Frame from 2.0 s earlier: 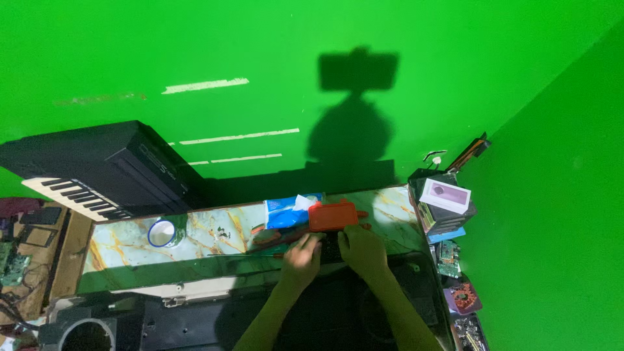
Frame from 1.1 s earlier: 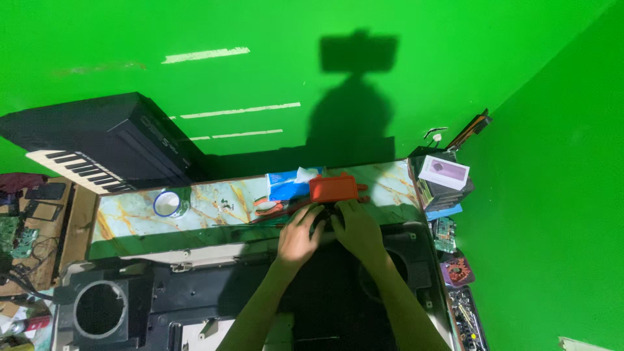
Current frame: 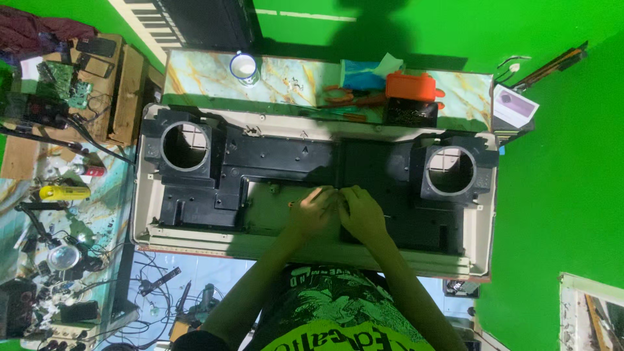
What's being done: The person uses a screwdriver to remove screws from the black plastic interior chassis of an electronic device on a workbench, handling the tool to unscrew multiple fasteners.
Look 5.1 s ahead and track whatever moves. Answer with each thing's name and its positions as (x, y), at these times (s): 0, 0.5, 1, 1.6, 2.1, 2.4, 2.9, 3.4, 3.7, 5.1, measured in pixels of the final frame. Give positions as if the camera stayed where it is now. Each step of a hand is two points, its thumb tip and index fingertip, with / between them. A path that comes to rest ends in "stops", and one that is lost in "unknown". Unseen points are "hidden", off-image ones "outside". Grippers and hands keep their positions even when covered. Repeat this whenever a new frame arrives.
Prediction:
long screwdriver with orange and black handle: (338, 211) (336, 210) (336, 208) (335, 207) (329, 199) (322, 190) (314, 186) (309, 190) (323, 186) (354, 118)
left hand: (333, 208)/(338, 191) (324, 212)/(325, 197) (320, 208)/(321, 201) (318, 201)/(318, 195) (318, 199)/(316, 192) (316, 192)/(313, 188) (312, 187)/(310, 177) (307, 192)/(306, 184) (317, 193)/(318, 184) (321, 148)/(320, 139)
right hand: (341, 204)/(341, 192) (330, 214)/(329, 200) (333, 213)/(327, 204) (328, 207)/(323, 198) (328, 200)/(324, 191) (326, 197)/(324, 189) (317, 199)/(317, 191) (319, 194)/(319, 185) (324, 195)/(327, 176) (350, 118)/(349, 119)

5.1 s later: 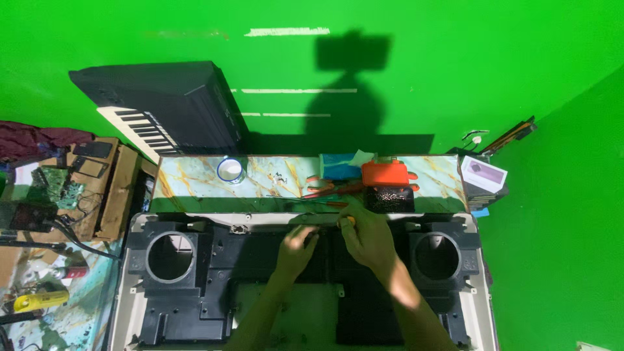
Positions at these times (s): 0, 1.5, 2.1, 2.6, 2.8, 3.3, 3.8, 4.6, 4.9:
long screwdriver with orange and black handle: (347, 222) (334, 229) (330, 227) (330, 228) (330, 229) (329, 232) (330, 234) (329, 232) (326, 231)
left hand: (317, 237)/(315, 229) (326, 239)/(327, 233) (323, 237)/(323, 230) (324, 238)/(325, 232) (324, 239)/(324, 232) (323, 240)/(324, 234) (324, 241)/(324, 234) (333, 241)/(334, 233) (329, 239)/(331, 230)
right hand: (343, 221)/(342, 220) (330, 224)/(332, 223) (326, 224)/(327, 219) (326, 224)/(328, 220) (327, 224)/(328, 220) (325, 227)/(326, 223) (326, 231)/(328, 227) (328, 228)/(341, 227) (329, 232)/(328, 225)

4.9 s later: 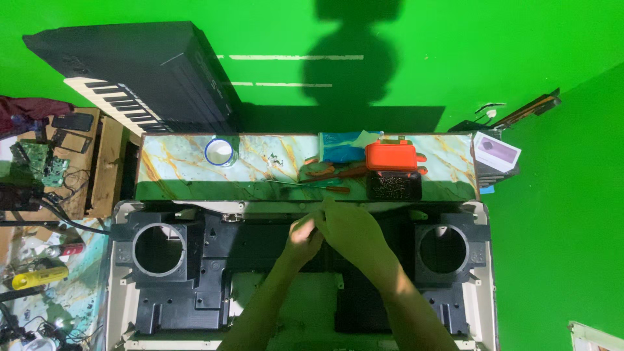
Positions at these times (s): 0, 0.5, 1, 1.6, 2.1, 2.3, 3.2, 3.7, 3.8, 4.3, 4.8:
right hand: (327, 223)/(326, 216) (328, 220)/(328, 210) (328, 221)/(327, 211) (328, 222)/(335, 215) (326, 224)/(329, 215) (329, 226)/(329, 215) (323, 220)/(322, 206) (326, 223)/(323, 208) (322, 223)/(320, 208) (311, 217)/(319, 207) (312, 219)/(316, 207)

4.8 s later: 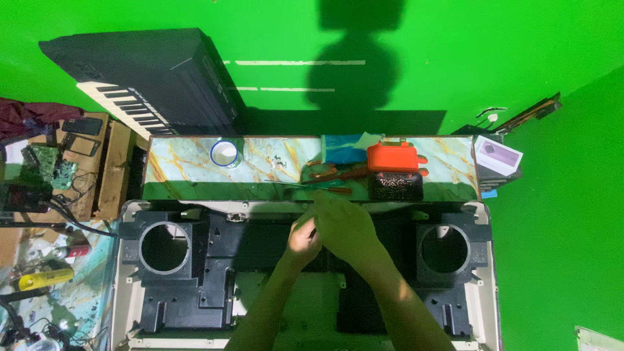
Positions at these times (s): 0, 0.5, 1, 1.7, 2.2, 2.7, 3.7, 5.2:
left hand: (326, 224)/(328, 218) (317, 213)/(319, 212) (313, 215)/(315, 214) (316, 219)/(316, 217) (318, 220)/(318, 216) (319, 224)/(320, 220) (327, 223)/(328, 217) (317, 228)/(323, 214)
right hand: (315, 220)/(319, 208) (315, 215)/(322, 207) (311, 219)/(318, 211) (310, 214)/(319, 210) (316, 217)/(320, 208) (319, 221)/(321, 210) (320, 222)/(331, 216) (314, 218)/(324, 208)

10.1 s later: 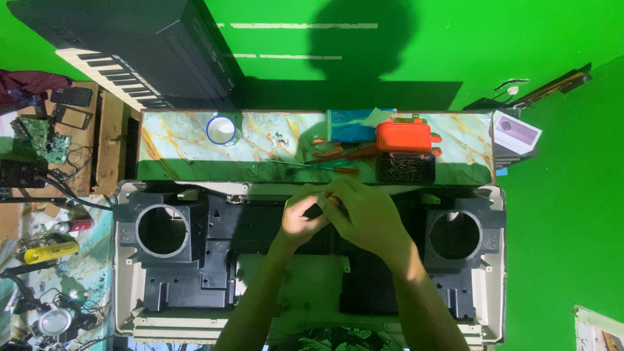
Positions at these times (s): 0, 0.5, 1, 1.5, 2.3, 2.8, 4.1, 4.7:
long screwdriver with orange and black handle: (331, 201) (331, 202) (331, 212) (335, 236) (338, 259) (333, 259) (329, 251) (330, 249)
left hand: (331, 214)/(329, 198) (326, 216)/(326, 197) (327, 223)/(327, 207) (333, 246)/(331, 233) (336, 274)/(331, 264) (332, 267)/(329, 251) (339, 292)/(345, 293) (342, 292)/(343, 299)
right hand: (323, 204)/(329, 196) (323, 207)/(329, 199) (323, 220)/(329, 211) (327, 249)/(332, 236) (356, 274)/(347, 263) (333, 288)/(332, 278) (325, 268)/(324, 272) (324, 264)/(323, 269)

